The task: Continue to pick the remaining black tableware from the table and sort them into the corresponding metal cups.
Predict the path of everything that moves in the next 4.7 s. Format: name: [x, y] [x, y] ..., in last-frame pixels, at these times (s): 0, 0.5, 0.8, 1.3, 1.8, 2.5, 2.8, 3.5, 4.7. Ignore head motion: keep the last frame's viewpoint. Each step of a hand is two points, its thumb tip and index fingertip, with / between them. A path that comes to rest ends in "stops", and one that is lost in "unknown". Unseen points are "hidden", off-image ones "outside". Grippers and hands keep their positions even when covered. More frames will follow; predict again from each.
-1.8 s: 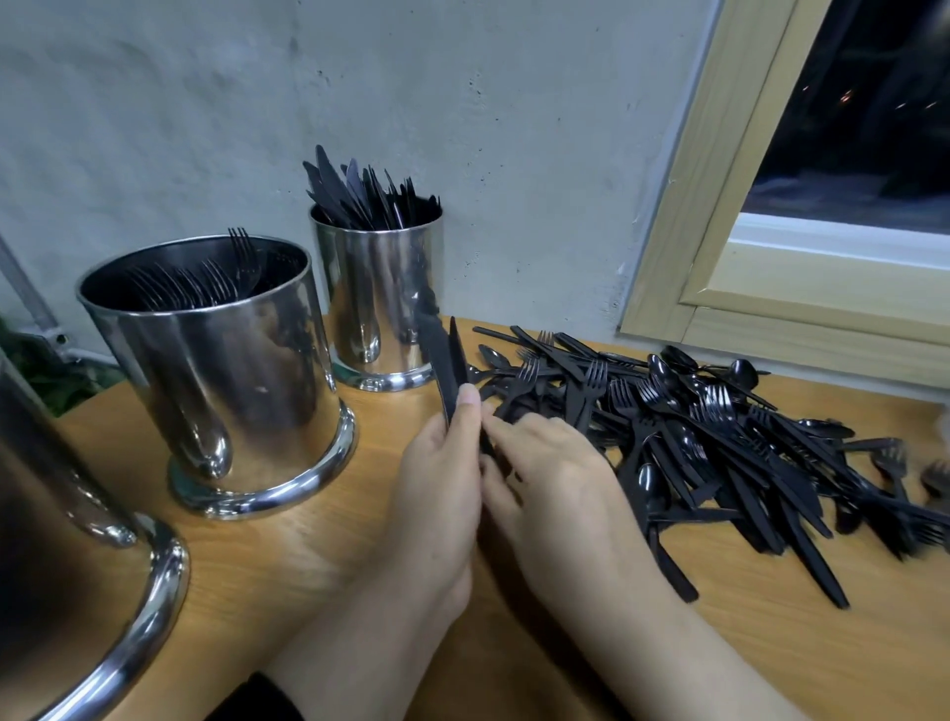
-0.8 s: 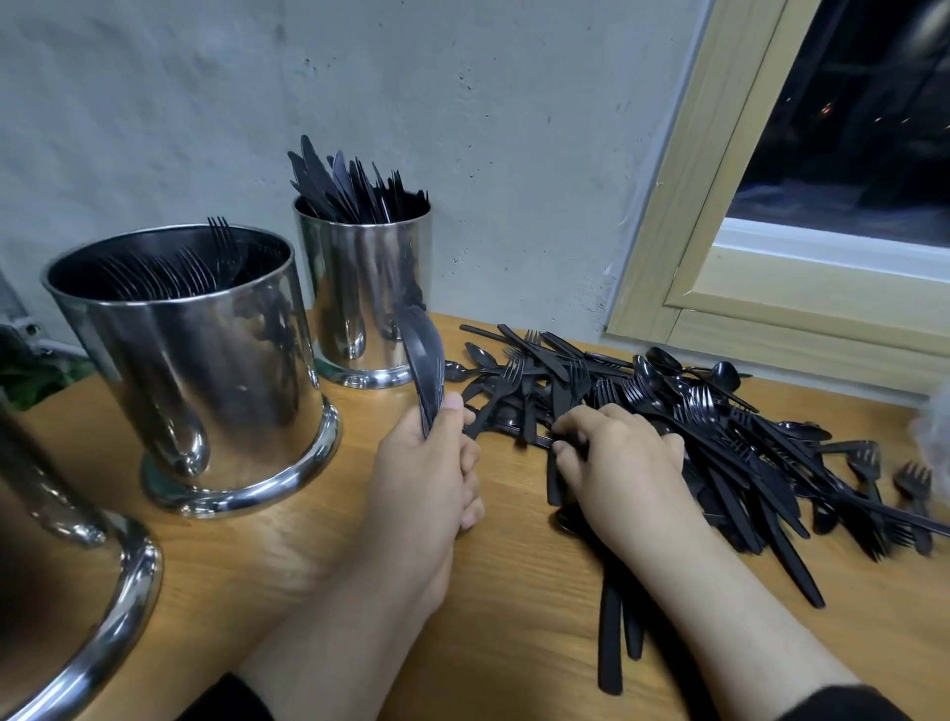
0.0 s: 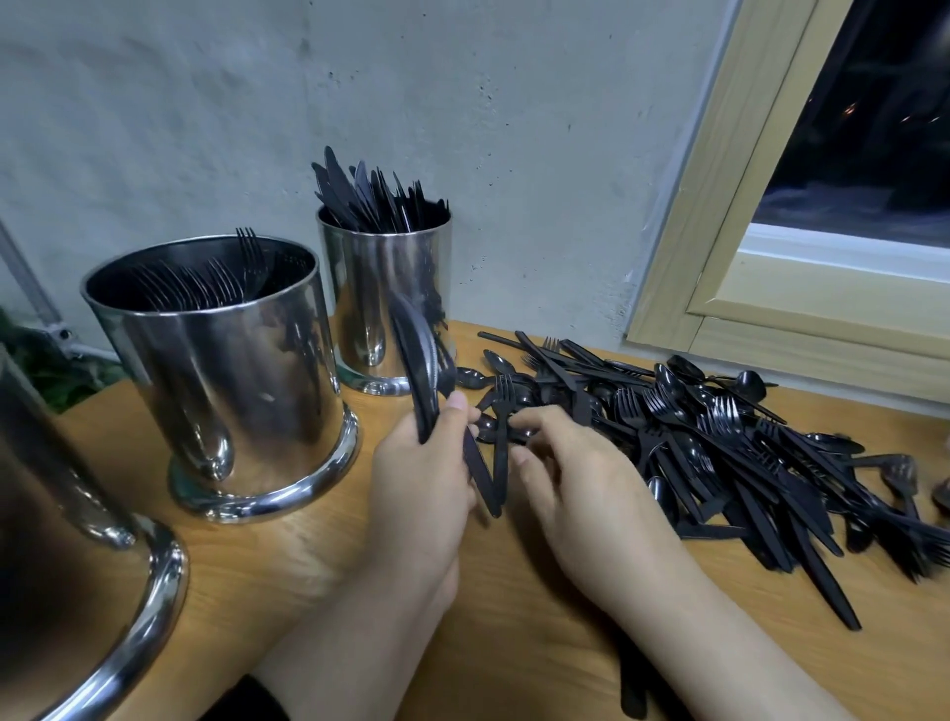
bunch of black plastic knives: [420, 379] [423, 381] [425, 381] [436, 381] [453, 380] [477, 385] [479, 383] [530, 405] [517, 405]
bunch of black plastic forks: [472, 453] [474, 464] [472, 442] [487, 413] [492, 388] [521, 386] [520, 387] [570, 422] [555, 410]
left hand: [456, 393]/[480, 414] [457, 397]/[482, 418] [464, 404]/[487, 415] [481, 405]/[503, 418] [484, 401]/[509, 403] [502, 412]/[529, 415] [503, 414]/[530, 418] [550, 433]/[571, 484] [544, 438]/[554, 487]
right hand: [510, 451]/[504, 429] [513, 469]/[505, 471] [506, 456]/[502, 439] [495, 463]/[478, 414] [598, 443]/[614, 434] [636, 464]/[639, 451] [669, 419]/[667, 416] [567, 442]/[580, 446] [613, 457]/[627, 447]

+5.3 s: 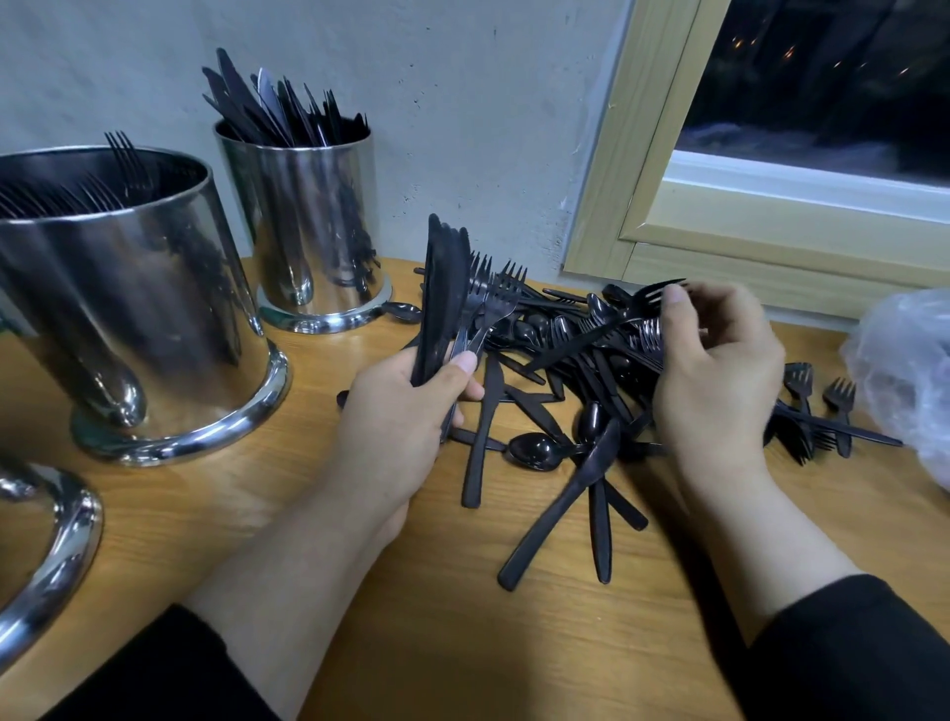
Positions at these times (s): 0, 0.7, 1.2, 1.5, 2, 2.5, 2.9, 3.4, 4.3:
bunch of black plastic knives: [441, 312] [497, 339] [507, 343] [496, 338] [473, 329] [473, 327] [465, 325] [444, 322] [423, 330]
bunch of black plastic forks: [475, 320] [531, 366] [536, 374] [544, 356] [520, 350] [520, 348] [514, 337] [486, 321] [473, 337]
black plastic fork: [606, 327] [544, 360] [542, 372] [544, 356] hidden hidden hidden hidden hidden
few black plastic forks: hidden hidden hidden hidden [663, 371] [666, 367] [672, 337] [545, 346] [492, 390]
left hand: [464, 352]/[480, 390] [516, 377]/[520, 437] [514, 384]/[514, 448] [512, 380]/[511, 436] [490, 369]/[496, 429] [489, 367]/[499, 425] [484, 366]/[497, 420] [473, 356]/[496, 403] [469, 355]/[488, 376]
right hand: [677, 288]/[672, 293] [585, 326]/[599, 323] [572, 329]/[561, 341] [602, 315]/[585, 330] [682, 371]/[688, 377] [682, 367]/[681, 376] [706, 343]/[701, 358] [559, 357]/[549, 378] [498, 394]/[502, 417]

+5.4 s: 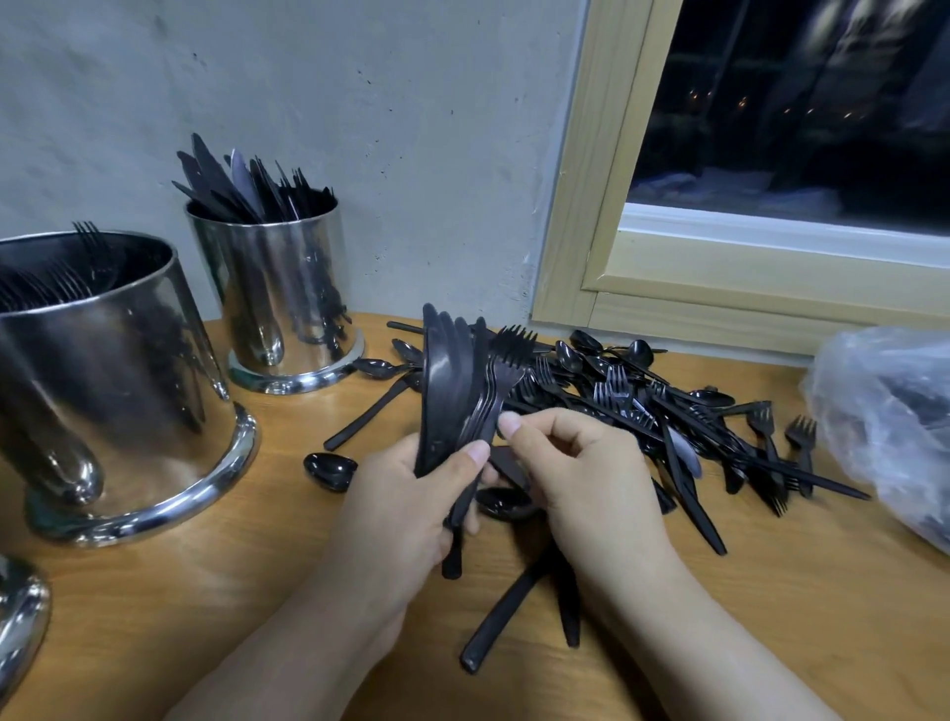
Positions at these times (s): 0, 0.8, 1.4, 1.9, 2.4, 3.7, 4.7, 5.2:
bunch of black plastic knives: [445, 401] [430, 395] [430, 395] [431, 397] [412, 394] [406, 392] [448, 419] [460, 406]
bunch of black plastic forks: [490, 404] [472, 398] [472, 399] [472, 399] [452, 394] [443, 398] [524, 443] [542, 434]
few black plastic forks: hidden hidden [597, 420] [609, 420] [587, 356] [449, 398] hidden hidden
left hand: [477, 437]/[494, 473] [460, 431]/[482, 464] [459, 433]/[482, 466] [461, 432]/[481, 467] [447, 427]/[468, 449] [442, 418]/[467, 429] [492, 452]/[517, 459] [480, 444]/[506, 451]
right hand: [509, 419]/[506, 451] [605, 428]/[601, 422] [581, 424]/[600, 429] [609, 433]/[609, 433] [601, 386]/[594, 384] [463, 445]/[447, 423] [550, 385]/[561, 424] [619, 402]/[602, 434]

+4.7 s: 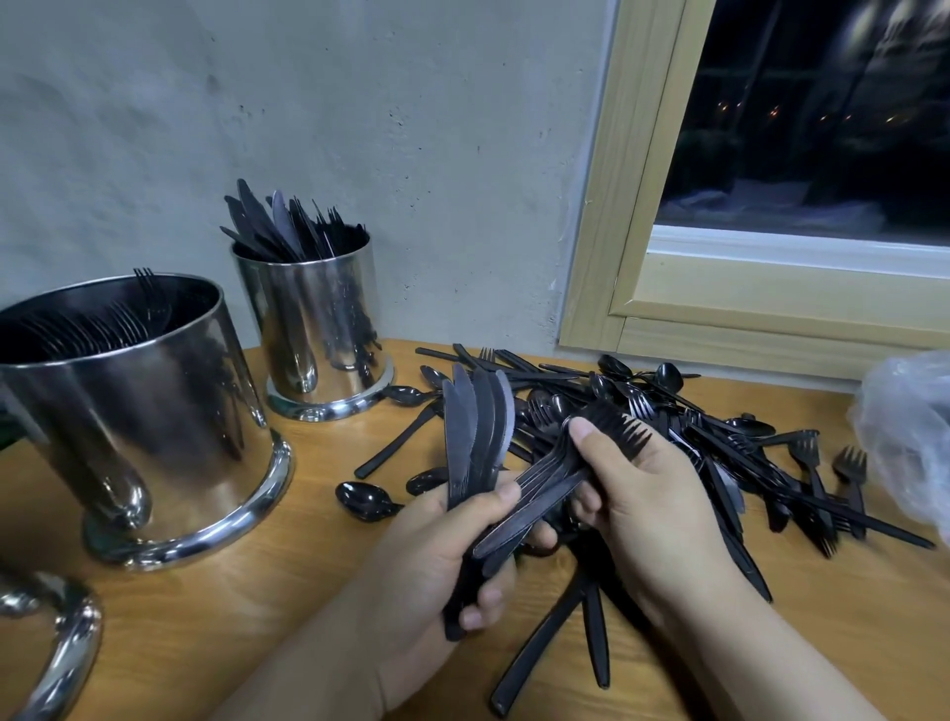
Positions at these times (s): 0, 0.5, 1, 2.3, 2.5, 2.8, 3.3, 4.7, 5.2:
bunch of black plastic knives: [475, 453] [487, 440] outside outside [247, 59] [311, 217] hidden hidden hidden
bunch of black plastic forks: [552, 479] [569, 469] [185, 105] [55, 305] [46, 320] stops
bunch of black plastic spoons: hidden hidden hidden hidden hidden hidden hidden [464, 515] [495, 498]
left hand: [519, 489]/[545, 494] [508, 479]/[534, 487] outside outside outside/[31, 187] [70, 156]/[133, 165] [354, 333]/[397, 335] [456, 494]/[459, 469] [512, 510]/[533, 518]
right hand: [577, 419]/[590, 459] [649, 437]/[632, 469] outside/[304, 108] outside outside/[272, 52] [293, 169]/[336, 196] [484, 400]/[484, 404] [536, 524]/[523, 498] [522, 548]/[517, 537]

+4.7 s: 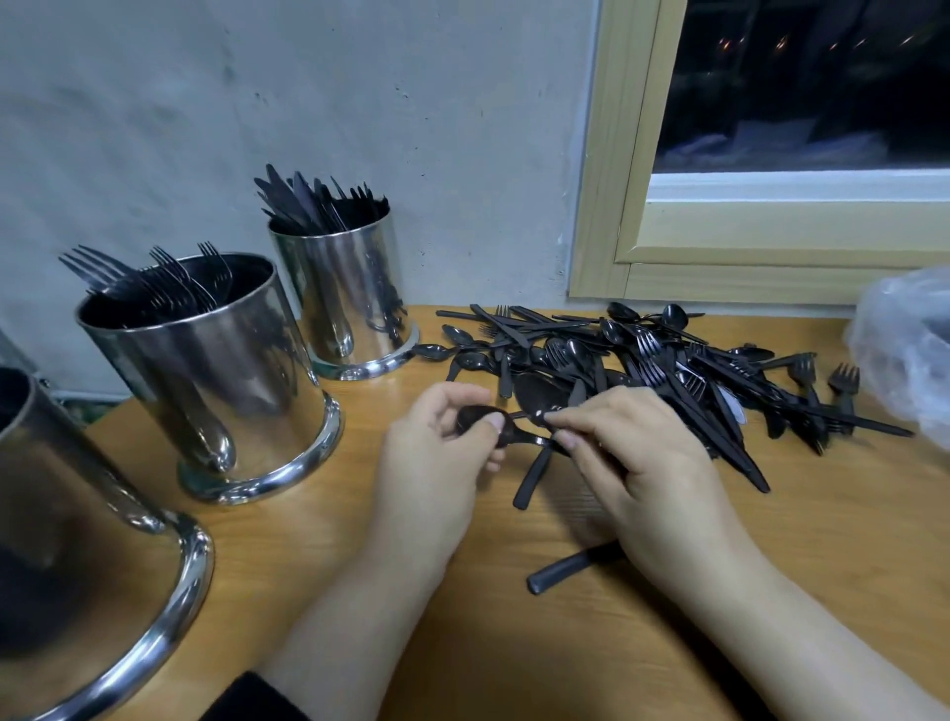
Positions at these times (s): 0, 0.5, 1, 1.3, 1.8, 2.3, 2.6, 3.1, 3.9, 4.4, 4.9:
bunch of black plastic spoons: [502, 431] [526, 416] [462, 421] [459, 408] [437, 394] [491, 391] [417, 379] [390, 374] [491, 380] [541, 369] [501, 377]
black plastic knife: [579, 562] [579, 562] [579, 562] [579, 562] [579, 562] [579, 562] [579, 562] [579, 562] [579, 562] [579, 562] [667, 577]
black plastic spoon: hidden hidden [612, 459] [602, 435] [583, 430] [516, 377] hidden hidden hidden hidden hidden
black plastic spoon: hidden hidden [504, 418] [504, 418] [504, 418] [504, 418] [504, 418] [481, 429] [504, 368] hidden hidden
left hand: [493, 417]/[494, 395] [542, 425]/[560, 432] [468, 404]/[488, 408] [456, 396]/[478, 442] [447, 401]/[463, 384] [488, 404]/[515, 441] [429, 383]/[456, 386] [401, 381]/[431, 380] [494, 406]/[526, 422] [573, 394]/[570, 445] [535, 394]/[525, 442]
right hand: [564, 430]/[550, 413] [553, 452]/[548, 444] [617, 417]/[626, 412] [580, 430]/[591, 398] [589, 413]/[602, 430] [533, 357]/[539, 372] [491, 395]/[475, 382] [478, 429]/[468, 420] [526, 375]/[519, 391] [700, 414]/[698, 400] [704, 560]/[696, 524]

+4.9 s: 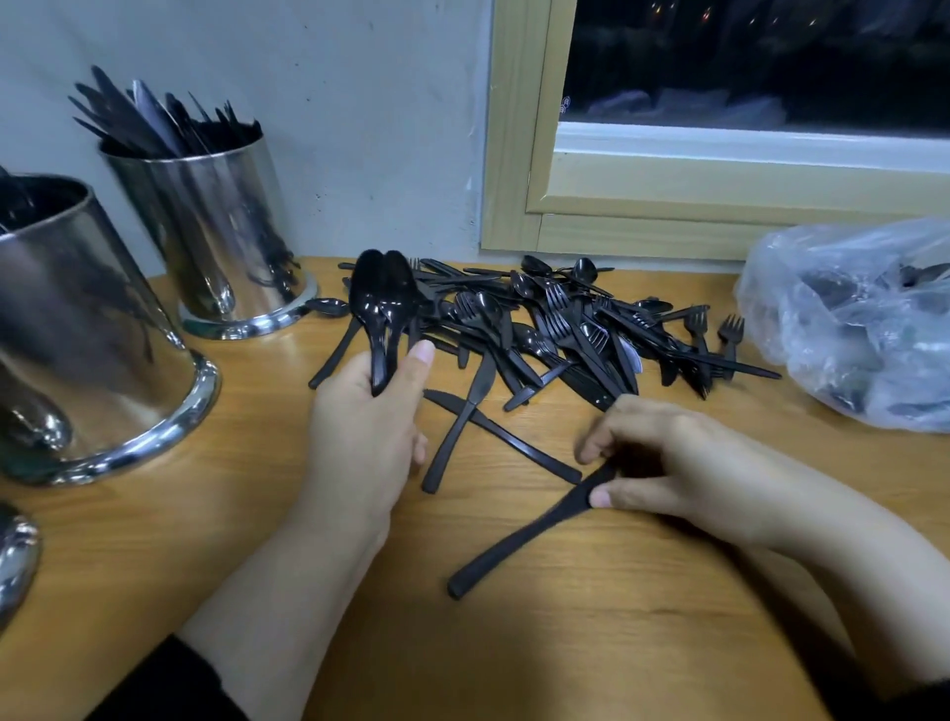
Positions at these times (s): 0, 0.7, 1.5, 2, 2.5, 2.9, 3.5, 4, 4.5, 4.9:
bunch of black plastic spoons: [383, 327] [467, 427] [322, 349] [302, 340] [310, 338] [412, 359] [325, 344] [315, 347] [325, 348] [367, 351]
black plastic knife: [537, 526] [519, 448] [377, 369] [360, 358] [365, 345] [458, 379] [374, 338] [363, 333] [377, 334] [416, 350]
black plastic knife: [460, 421] [448, 422] [435, 424] [443, 451] [467, 369] [464, 380] [377, 329] [370, 330] [383, 332] [422, 348]
black plastic knife: [502, 434] [502, 434] [502, 434] [502, 434] [502, 434] [488, 430] [472, 425] [485, 421] [490, 359] [503, 352]
left hand: [420, 344]/[414, 397] [461, 449]/[455, 496] [364, 360]/[383, 375] [345, 352]/[369, 366] [350, 351]/[379, 366] [443, 383]/[465, 406] [367, 369]/[385, 365] [356, 359]/[379, 350] [367, 360]/[390, 355] [411, 376]/[427, 400]
right hand: [588, 505]/[585, 471] [545, 435]/[558, 428] [453, 435]/[448, 421] [448, 447]/[460, 444] [465, 385]/[459, 376] [463, 381]/[459, 394] [480, 428]/[495, 433] [490, 430]/[493, 419] [510, 380]/[514, 395] [501, 363]/[467, 376]

